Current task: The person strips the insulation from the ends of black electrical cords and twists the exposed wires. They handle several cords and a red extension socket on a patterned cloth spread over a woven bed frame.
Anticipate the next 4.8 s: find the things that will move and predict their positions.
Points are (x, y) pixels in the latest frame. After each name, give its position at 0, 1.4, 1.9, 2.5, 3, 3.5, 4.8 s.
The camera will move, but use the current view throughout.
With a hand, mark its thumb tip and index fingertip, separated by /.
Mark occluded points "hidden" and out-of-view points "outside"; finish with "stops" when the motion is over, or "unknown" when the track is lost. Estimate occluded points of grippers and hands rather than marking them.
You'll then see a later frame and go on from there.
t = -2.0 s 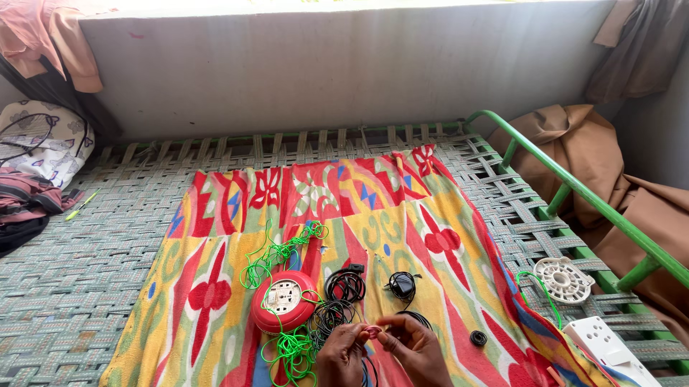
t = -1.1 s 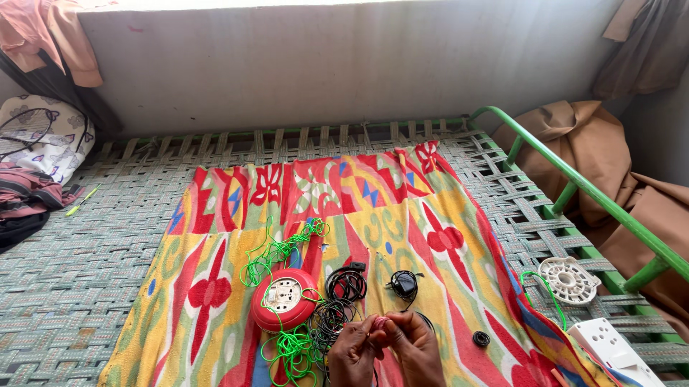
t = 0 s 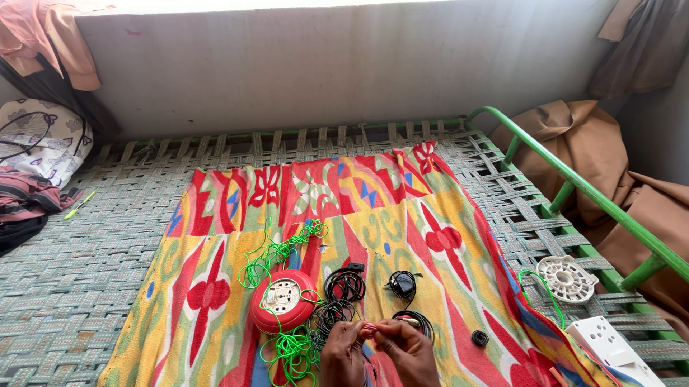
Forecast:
small pink-red wire coil: (368, 330) (370, 330) (370, 327) (382, 325) (364, 330) (371, 329) (363, 330)
right hand: (379, 336)/(376, 326) (379, 334)/(376, 322) (380, 332)/(376, 321) (394, 326)/(390, 319) (375, 341)/(370, 328) (380, 328)/(377, 320) (370, 335)/(366, 324)

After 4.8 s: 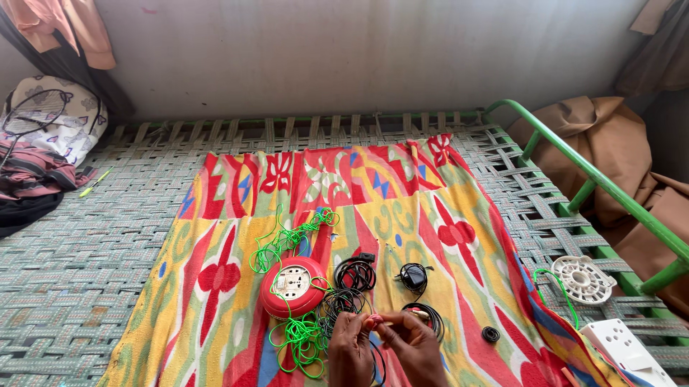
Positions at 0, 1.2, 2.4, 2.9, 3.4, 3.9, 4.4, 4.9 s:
small pink-red wire coil: (372, 321) (386, 324) (385, 321) (389, 322) (389, 327) (393, 323) (384, 322) (392, 316)
left hand: (369, 319)/(366, 312) (382, 323)/(383, 315) (381, 323)/(378, 310) (384, 326)/(388, 316) (380, 331)/(383, 319) (390, 326)/(395, 318) (385, 327)/(383, 316) (385, 326)/(382, 300)
right hand: (379, 327)/(376, 316) (395, 323)/(393, 315) (393, 322)/(389, 316) (398, 326)/(396, 317) (397, 338)/(394, 317) (405, 330)/(404, 319) (391, 329)/(390, 317) (402, 321)/(403, 313)

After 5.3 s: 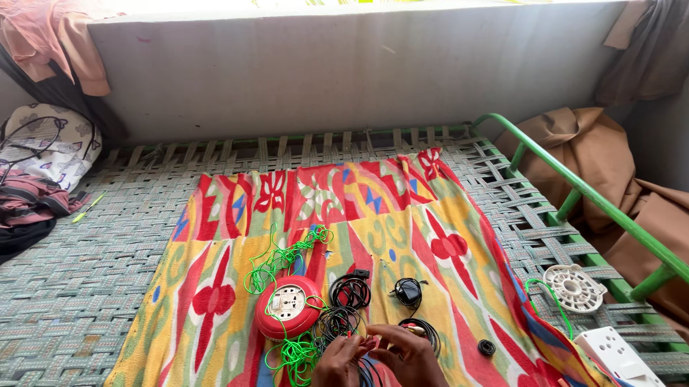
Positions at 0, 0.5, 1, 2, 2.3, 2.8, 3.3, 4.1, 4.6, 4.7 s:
small pink-red wire coil: (370, 343) (378, 337) (375, 337) (381, 346) (387, 336) (378, 343) (387, 339) (386, 340) (376, 341) (375, 342)
left hand: (355, 346)/(360, 333) (371, 351)/(375, 331) (367, 348)/(372, 328) (370, 349)/(377, 351) (372, 358)/(382, 328) (371, 349)/(376, 332) (383, 348)/(383, 330) (370, 351)/(380, 334) (373, 344)/(371, 327) (368, 348)/(367, 332)
right hand: (376, 355)/(372, 330) (386, 341)/(382, 335) (385, 344)/(384, 336) (386, 346)/(388, 342) (394, 337)/(395, 329) (387, 350)/(384, 336) (392, 342)/(391, 330) (392, 347)/(392, 338) (385, 349)/(386, 339) (382, 354)/(381, 331)

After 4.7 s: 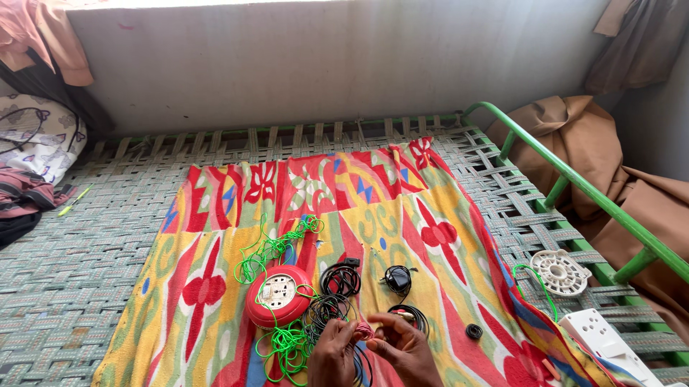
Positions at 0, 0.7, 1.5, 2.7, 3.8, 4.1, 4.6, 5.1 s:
small pink-red wire coil: (363, 330) (375, 323) (368, 327) (458, 329) (459, 337) stops
thin tangled black cable: (327, 312) (327, 312) (327, 312) (327, 312) (327, 312) (333, 313) (342, 325) (358, 317)
left hand: (356, 336)/(355, 321) (373, 335)/(363, 314) (365, 335)/(365, 318) (353, 341)/(356, 327) (319, 352)/(321, 327) (335, 329)/(307, 316) (327, 337)/(327, 308) (312, 314)/(314, 302)
right hand: (370, 342)/(369, 320) (382, 328)/(383, 318) (373, 336)/(372, 331) (451, 328)/(451, 324) (369, 356)/(366, 341) (370, 355)/(368, 342) (380, 335)/(378, 323) (413, 307)/(403, 300)

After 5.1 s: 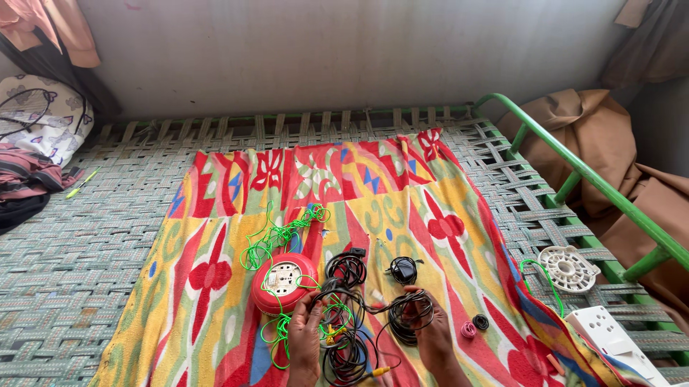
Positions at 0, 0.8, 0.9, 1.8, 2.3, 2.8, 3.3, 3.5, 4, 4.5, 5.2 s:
thin tangled black cable: (368, 306) (387, 305) (381, 302) (330, 306) (389, 302) (416, 294) (358, 287) (362, 290) (374, 280) (390, 281) (368, 283)
left hand: (318, 302)/(321, 291) (350, 305)/(357, 306) (322, 296)/(330, 293) (258, 292)/(324, 271) (344, 315)/(347, 299) (358, 297)/(382, 319) (355, 268)/(364, 258) (359, 274)/(373, 267) (366, 283)/(385, 278) (365, 300)/(386, 304) (316, 287)/(325, 300)
right hand: (420, 299)/(409, 291) (442, 288)/(395, 276) (440, 287)/(403, 281) (369, 316)/(380, 283) (441, 259)/(428, 257) (463, 267)/(411, 256) (364, 357)/(349, 342) (359, 358)/(347, 338) (398, 344)/(392, 316) (401, 303)/(404, 270) (400, 300)/(403, 281)

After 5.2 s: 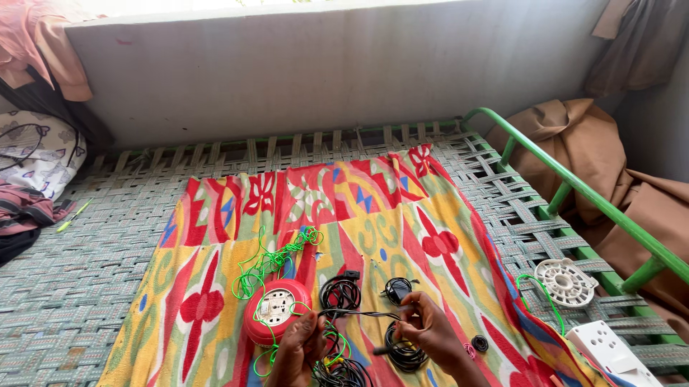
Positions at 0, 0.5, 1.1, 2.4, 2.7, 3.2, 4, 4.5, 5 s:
thin tangled black cable: (361, 314) (365, 311) (380, 319) (369, 316) (355, 308) (355, 322) (345, 300) (390, 338) (348, 330)
left hand: (311, 314)/(320, 327) (293, 339)/(292, 335) (384, 328)/(371, 295) (370, 305)/(385, 306) (329, 290)/(339, 293) (276, 300)/(284, 301) (339, 303)/(353, 305) (382, 368)/(386, 383) (329, 307)/(339, 306)
right hand: (398, 324)/(400, 304) (446, 296)/(447, 292) (408, 320)/(401, 310) (387, 347)/(388, 358) (396, 341)/(396, 326) (452, 317)/(443, 313) outside (398, 304)/(386, 299) (369, 354)/(370, 357)

